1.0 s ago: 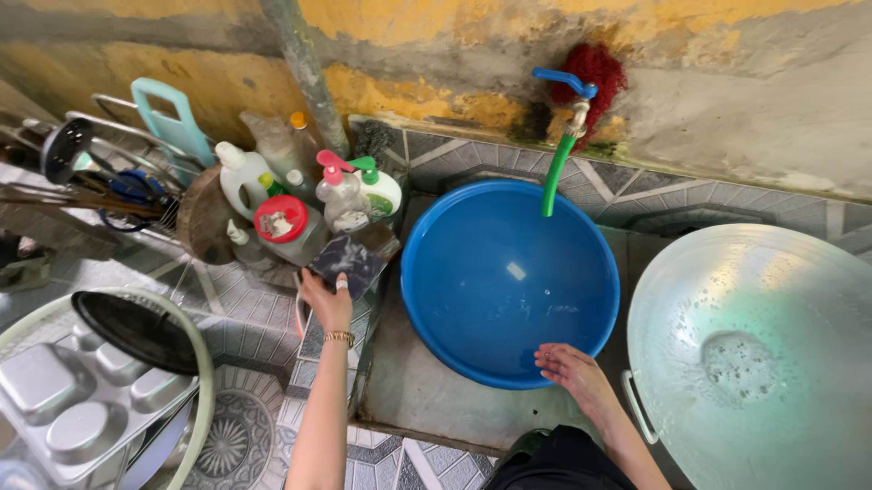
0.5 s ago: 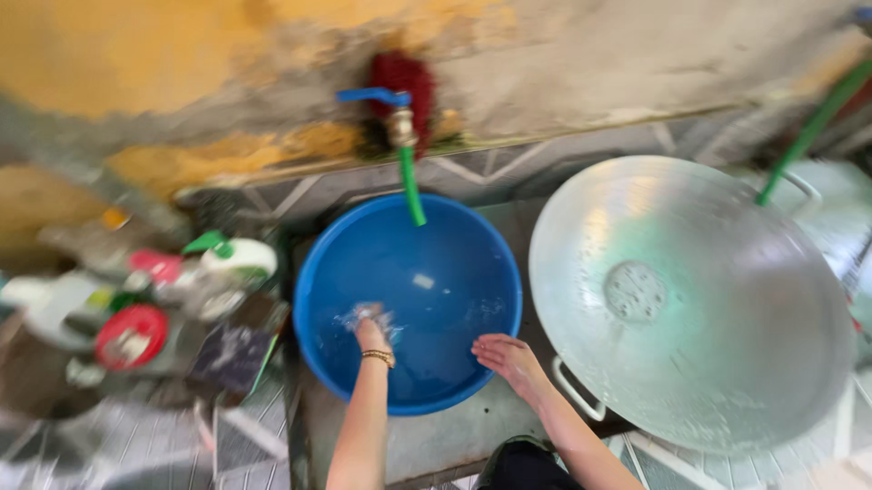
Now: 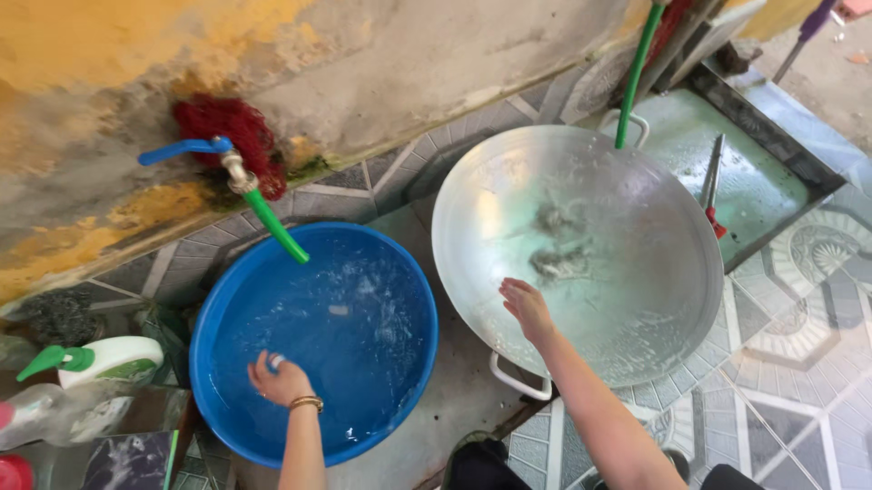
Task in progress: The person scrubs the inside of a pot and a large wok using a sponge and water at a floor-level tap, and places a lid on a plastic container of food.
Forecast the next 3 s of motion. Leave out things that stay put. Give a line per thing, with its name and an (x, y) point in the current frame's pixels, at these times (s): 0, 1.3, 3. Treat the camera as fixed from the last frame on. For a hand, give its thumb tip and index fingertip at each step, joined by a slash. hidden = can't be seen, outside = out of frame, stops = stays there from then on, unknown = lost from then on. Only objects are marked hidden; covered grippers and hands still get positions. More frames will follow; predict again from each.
large silver metal wok: (576, 256) (576, 256) (593, 244)
left hand: (291, 346)/(284, 340) (497, 268)/(497, 260) (384, 290)/(404, 293)
right hand: (509, 288)/(504, 281) (490, 268)/(485, 261) (591, 351)/(568, 341)

